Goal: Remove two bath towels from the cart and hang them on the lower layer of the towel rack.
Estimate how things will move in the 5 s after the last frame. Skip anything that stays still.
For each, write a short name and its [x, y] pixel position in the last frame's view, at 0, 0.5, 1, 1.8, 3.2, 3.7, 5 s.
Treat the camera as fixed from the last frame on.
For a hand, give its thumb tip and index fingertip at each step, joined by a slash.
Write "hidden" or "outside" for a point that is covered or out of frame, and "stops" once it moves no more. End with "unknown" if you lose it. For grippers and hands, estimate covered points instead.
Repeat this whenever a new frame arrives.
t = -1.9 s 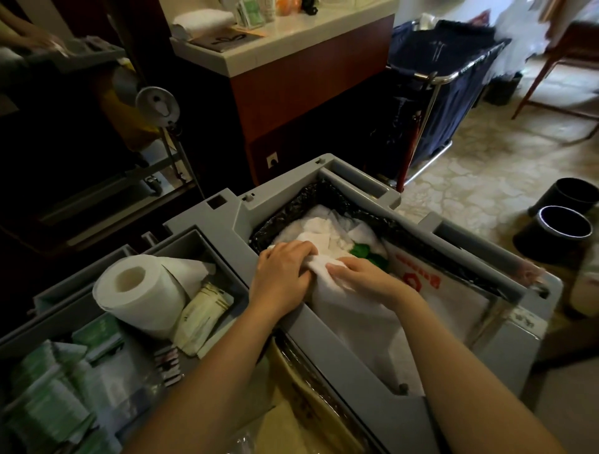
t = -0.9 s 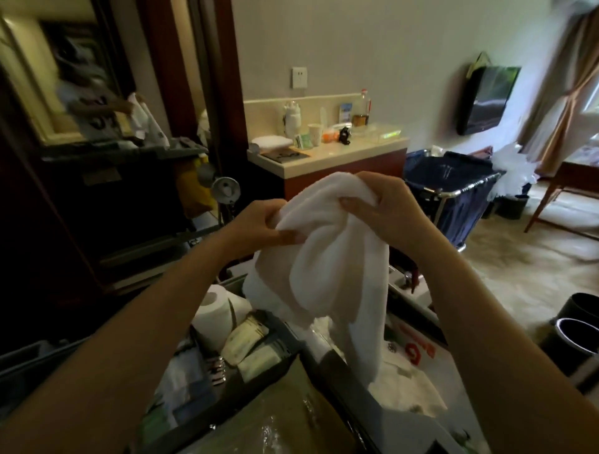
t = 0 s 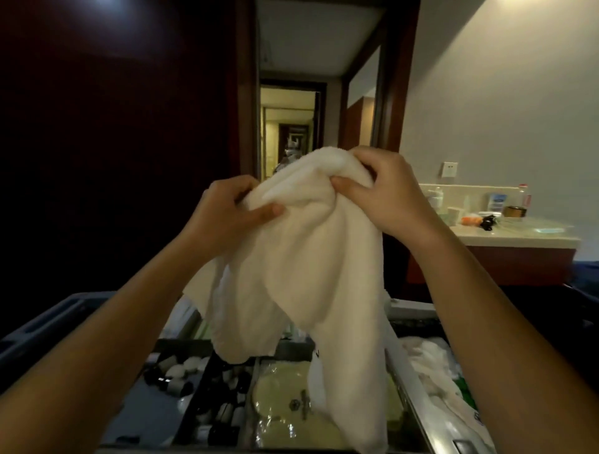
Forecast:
white towel with dark emblem: [309, 267] outside hidden hidden hidden hidden hidden
left hand: [281, 204]/[274, 194] outside unknown
right hand: [329, 172]/[325, 162] [23, 254]/[64, 240] unknown

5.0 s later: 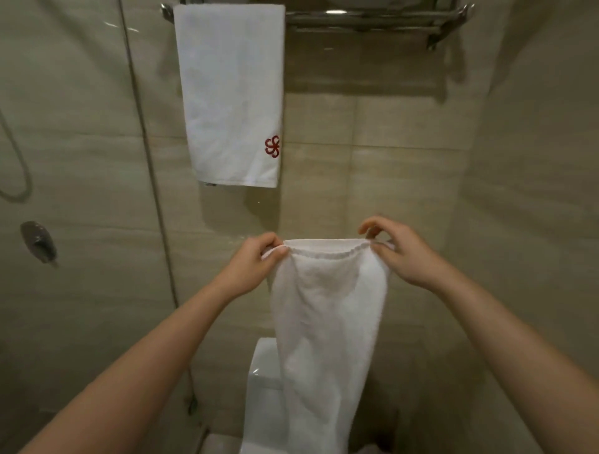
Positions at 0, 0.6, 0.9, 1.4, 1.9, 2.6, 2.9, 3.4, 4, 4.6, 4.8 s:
white towel with dark emblem: [326, 337] [289, 336] [295, 350] [325, 340] [335, 245] [345, 128] [343, 119] [349, 120] [344, 129] [354, 115] [352, 115]
left hand: [289, 246]/[281, 257] [291, 240]/[274, 249] [265, 249]/[247, 252] [281, 226]/[274, 228] [284, 148]/[278, 152] outside [344, 1]/outside [335, 23]/outside [315, 70]/[307, 49] outside outside
right hand: [371, 243]/[355, 235] [358, 280]/[370, 295] [349, 243]/[364, 260] [380, 234]/[395, 237] [395, 149]/[389, 141] outside [373, 1]/outside outside/[380, 9] [389, 70]/[404, 28] outside outside

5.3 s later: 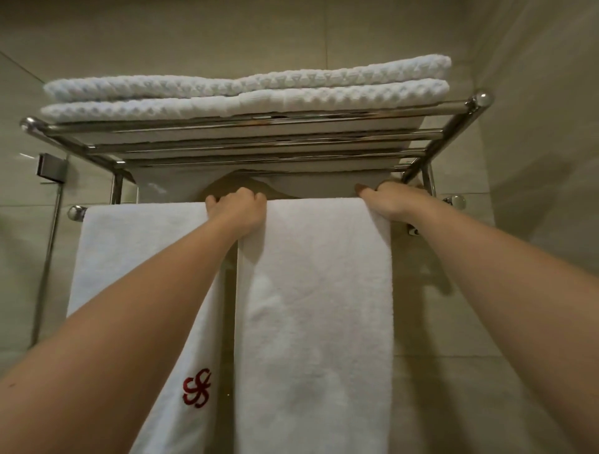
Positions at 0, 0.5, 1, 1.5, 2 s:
white towel with dark emblem: [315, 323] [321, 358] [324, 379] [312, 332] [314, 326]
left hand: [256, 188]/[252, 208] [272, 262]/[237, 235] [247, 266]/[247, 236] [237, 182]/[250, 178] [253, 190]/[253, 202]
right hand: [358, 185]/[375, 193] [371, 266]/[387, 227] [384, 257]/[365, 252] [374, 176]/[357, 174] [370, 187]/[362, 192]

